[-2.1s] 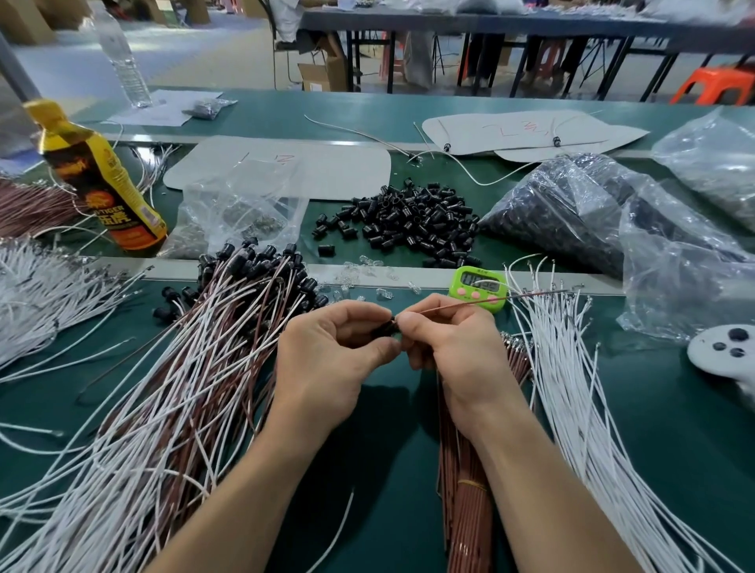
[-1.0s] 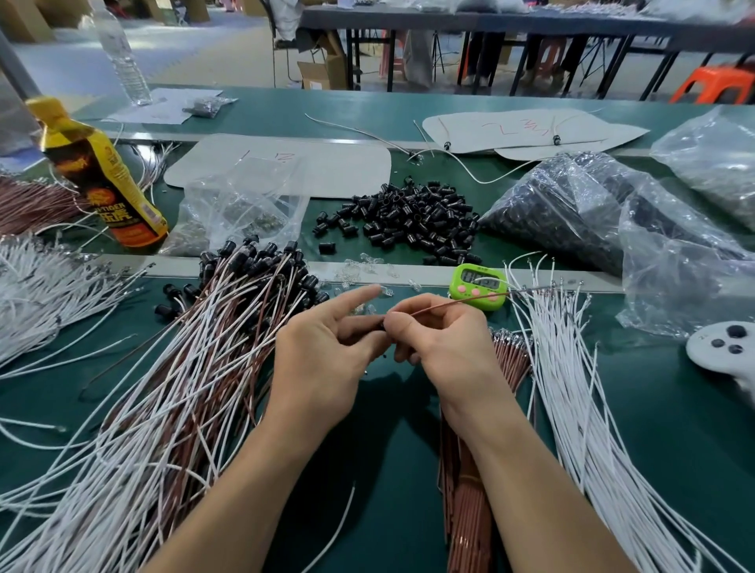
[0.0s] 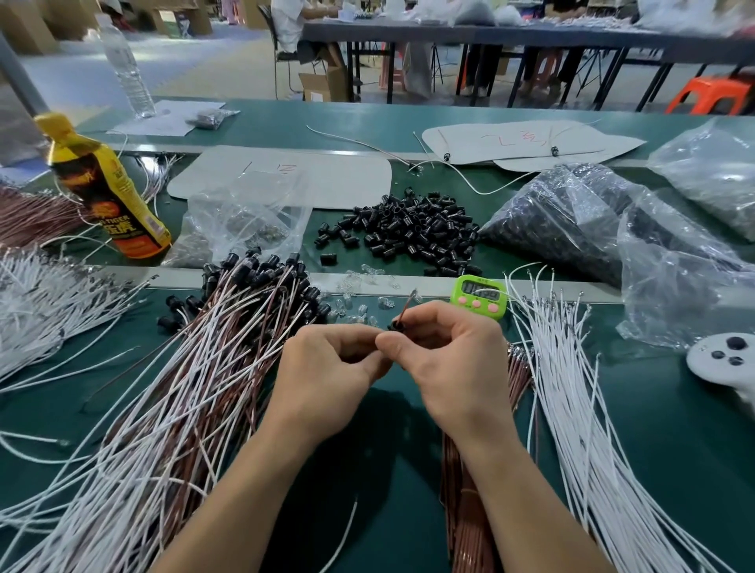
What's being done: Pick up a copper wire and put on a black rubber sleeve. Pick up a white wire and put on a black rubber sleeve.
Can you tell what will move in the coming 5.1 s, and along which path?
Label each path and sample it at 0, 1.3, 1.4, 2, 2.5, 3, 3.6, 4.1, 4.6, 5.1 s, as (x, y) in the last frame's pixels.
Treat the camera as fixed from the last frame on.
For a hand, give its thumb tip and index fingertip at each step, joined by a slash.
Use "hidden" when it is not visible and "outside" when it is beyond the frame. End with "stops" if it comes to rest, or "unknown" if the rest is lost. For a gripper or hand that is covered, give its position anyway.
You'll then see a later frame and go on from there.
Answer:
reddish-brown copper wire: (403, 311) (364, 382) (365, 385) (365, 387) hidden hidden hidden (369, 382) (373, 371) (377, 374)
black rubber sleeve: (395, 325) (386, 333) (384, 333) (387, 331) (403, 317) (402, 323) (393, 335) (398, 341) (384, 353) (387, 362)
left hand: (385, 355)/(398, 339) (378, 323)/(383, 310) (377, 323)/(379, 310) (378, 329)/(386, 319) (391, 361)/(408, 338) (399, 349)/(400, 337) (399, 351)/(401, 330) (389, 351)/(405, 321) (390, 338)/(390, 329) (397, 340)/(397, 327)
right hand: (373, 337)/(393, 329) (367, 348)/(377, 326) (369, 347)/(378, 326) (373, 347)/(382, 328) (381, 331)/(400, 309) (382, 338)/(397, 317) (376, 352)/(387, 330) (373, 360)/(391, 345) (511, 344)/(529, 357) (557, 389)/(576, 390)

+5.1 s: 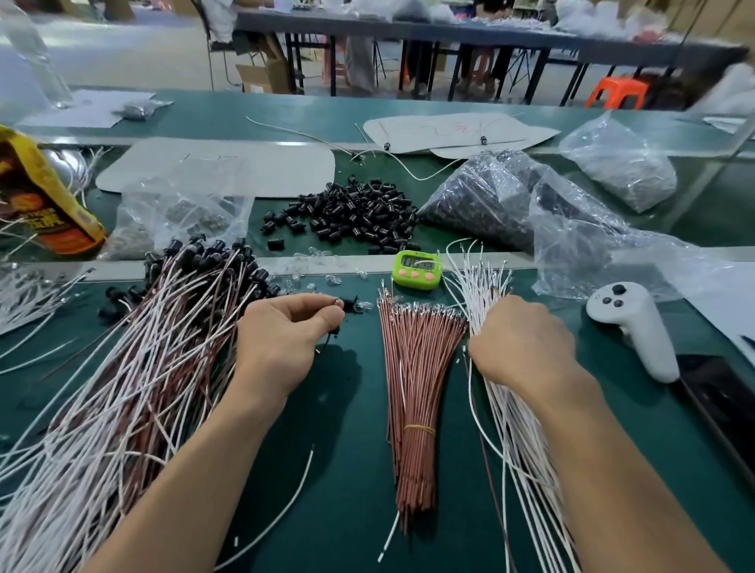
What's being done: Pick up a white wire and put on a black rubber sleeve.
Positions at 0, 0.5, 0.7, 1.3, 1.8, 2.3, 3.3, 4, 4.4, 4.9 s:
reddish-brown copper wire: (327, 340) (327, 340) (328, 340) (326, 374) (321, 357) (317, 340) (318, 374) (318, 378) stops
white wire: hidden (533, 268) (494, 241) (383, 242) (323, 286) (366, 260) (409, 245) (399, 242) stops
left hand: (344, 309)/(342, 295) (344, 311)/(342, 298) (343, 311)/(343, 304) (350, 318)/(353, 316) (315, 293)/(318, 290) (328, 301)/(333, 296) (346, 318)/(344, 309) (349, 322)/(345, 312) (350, 322)/(352, 317) (350, 317)/(354, 315)
right hand: (485, 340)/(498, 338) (542, 240)/(535, 242) (508, 215)/(498, 219) (400, 221)/(392, 221) (319, 317)/(342, 352) (351, 284)/(350, 304) (380, 267)/(377, 267) (360, 279)/(358, 282) (348, 303)/(350, 295) (344, 291)/(351, 302)

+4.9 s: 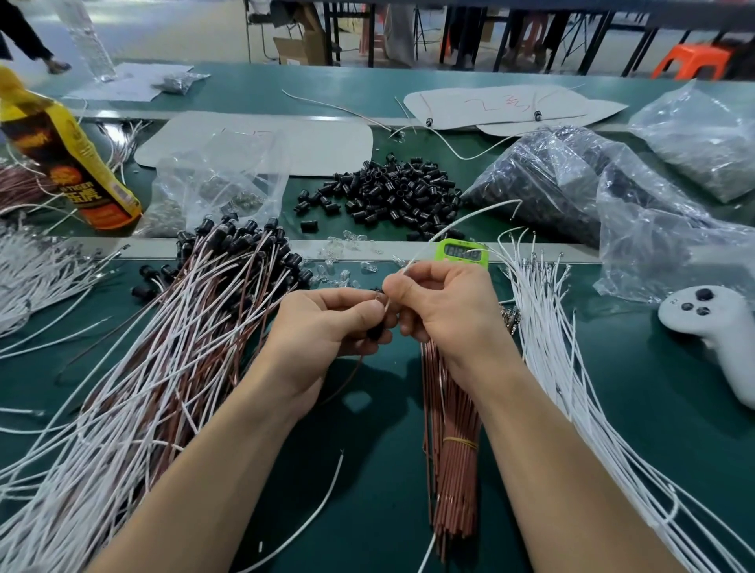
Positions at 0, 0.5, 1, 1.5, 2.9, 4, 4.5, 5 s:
reddish-brown copper wire: (349, 379) (346, 380) (344, 377) (355, 354) hidden hidden hidden (283, 377)
black rubber sleeve: (375, 331) (375, 330) (369, 324) hidden (379, 303) (365, 282) (358, 275) (265, 251)
white wire: (444, 230) (417, 213) (410, 231) (415, 214) (436, 210) (397, 233) (366, 253) (371, 315)
left hand: (387, 312)/(392, 310) (383, 310)/(396, 313) (373, 305)/(388, 306) (386, 320)/(383, 303) (389, 322)/(382, 293) (363, 280)/(379, 291) (355, 280)/(370, 282) (256, 241)/(274, 249)
right hand: (381, 282)/(389, 295) (383, 276)/(392, 305) (375, 292)/(376, 305) (383, 296)/(383, 310) (400, 271)/(403, 287) (348, 308)/(345, 321) (361, 342)/(383, 352) (446, 364)/(472, 367)

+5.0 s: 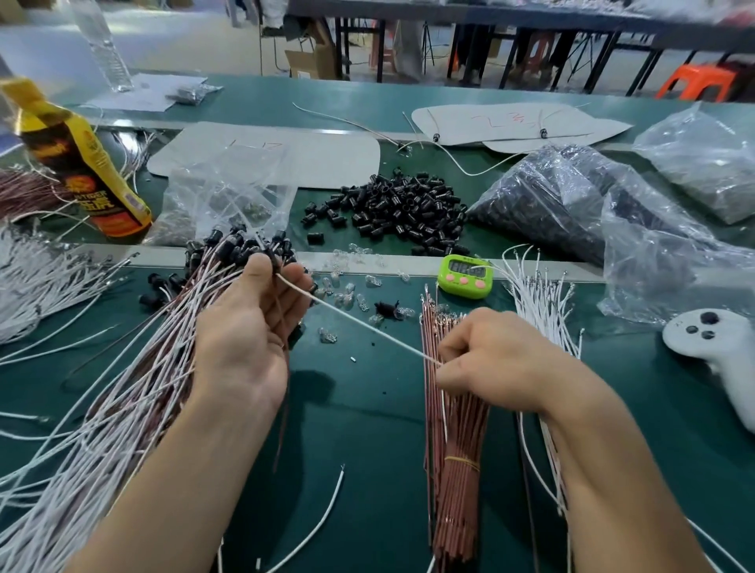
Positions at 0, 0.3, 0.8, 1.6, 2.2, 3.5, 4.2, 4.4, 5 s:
reddish-brown copper wire: (285, 390) (321, 376) (335, 387) (358, 393) (362, 393) (354, 406) (360, 409) stops
black rubber sleeve: (272, 265) (291, 269) (328, 282) (357, 306) (361, 316) stops
white wire: (375, 331) (397, 323) (415, 372) (378, 328) (366, 343) (363, 333) hidden hidden hidden
left hand: (264, 254)/(281, 262) (280, 264)/(296, 266) (320, 278)/(333, 283) (352, 293)/(353, 293) (360, 295)/(356, 286) (361, 296)/(363, 288) (360, 291)/(360, 279) (353, 292)/(359, 286) (361, 299)/(368, 293)
right hand: (448, 381)/(474, 385) (482, 367)/(507, 372) (426, 328)/(455, 325) (382, 340)/(354, 328) (362, 333)/(362, 329) (354, 340)/(348, 330) (364, 331)/(351, 323) (362, 332)/(349, 322) (362, 329)/(349, 317)

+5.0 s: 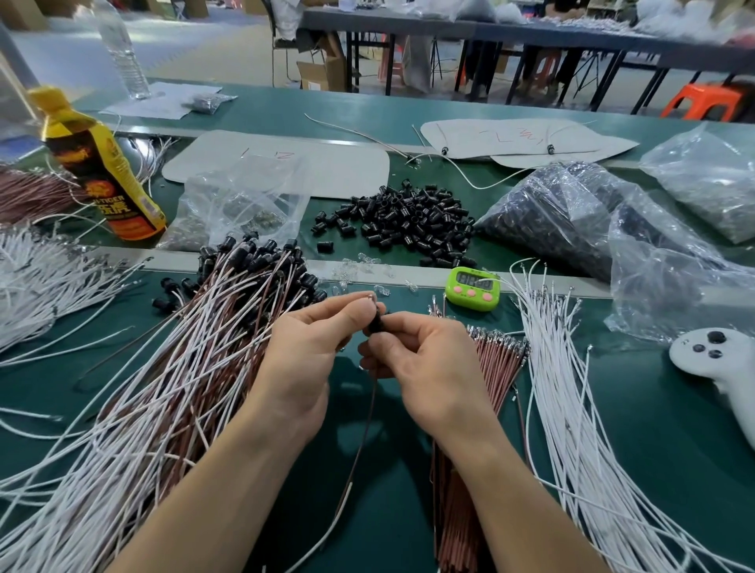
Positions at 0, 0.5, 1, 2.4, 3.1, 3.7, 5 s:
reddish-brown copper wire: (368, 419) (349, 428) (334, 431) (349, 452) (344, 464) (335, 479) (308, 532)
black rubber sleeve: (374, 323) (354, 325) (350, 337) (390, 365) (393, 362) (395, 369) hidden
white wire: hidden (404, 402) (396, 409) (422, 454) (420, 455) (429, 461) (431, 463)
left hand: (372, 309)/(379, 302) (361, 306)/(358, 298) (362, 311)/(359, 297) (407, 344)/(404, 334) (393, 336)/(409, 345) (399, 342)/(411, 351) (405, 352)/(409, 359)
right hand: (371, 337)/(359, 325) (405, 308)/(396, 296) (373, 306)/(365, 303) (404, 332)/(413, 331) (405, 333)/(414, 332) (415, 341)/(420, 341) (416, 341)/(417, 348)

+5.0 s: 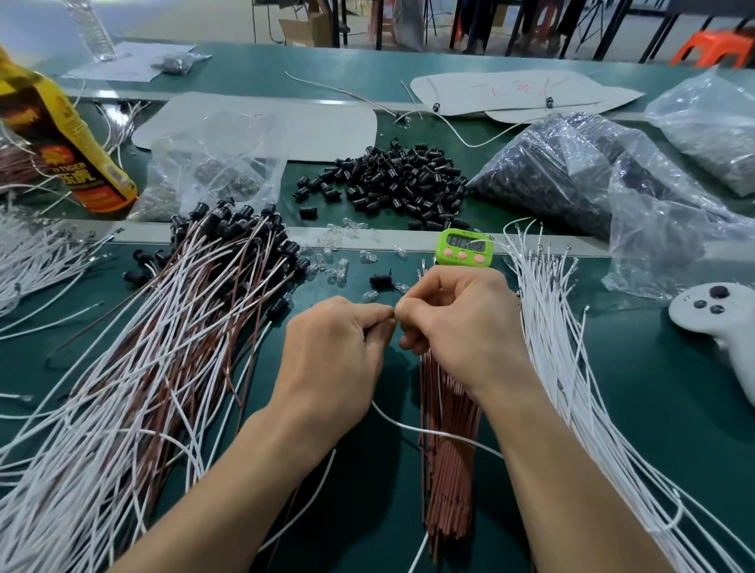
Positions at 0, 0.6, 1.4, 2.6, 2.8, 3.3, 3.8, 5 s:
reddish-brown copper wire: (291, 502) (311, 464) (325, 433) (317, 448) (324, 440) (329, 432) (329, 430) (316, 448)
black rubber sleeve: hidden (383, 339) (369, 332) (374, 365) (379, 345) (371, 326) (371, 325) (372, 356)
white wire: (419, 430) (414, 434) (404, 433) (412, 458) (413, 450) (410, 419) (410, 424) (411, 448)
small clear bulb: hidden (395, 313) (380, 292) (390, 330) (389, 307) (376, 287) (377, 284) (386, 321)
left hand: (390, 318)/(395, 325) (389, 310)/(404, 300) (375, 305)/(383, 305) (391, 344)/(397, 350) (387, 324)/(398, 331) (376, 298)/(385, 292) (375, 296)/(381, 293) (382, 332)/(389, 334)
right hand: (402, 306)/(403, 313) (398, 306)/(402, 308) (380, 311)/(383, 311) (383, 349)/(381, 323) (385, 320)/(394, 308) (377, 308)/(378, 303) (378, 303)/(381, 305) (385, 337)/(371, 304)

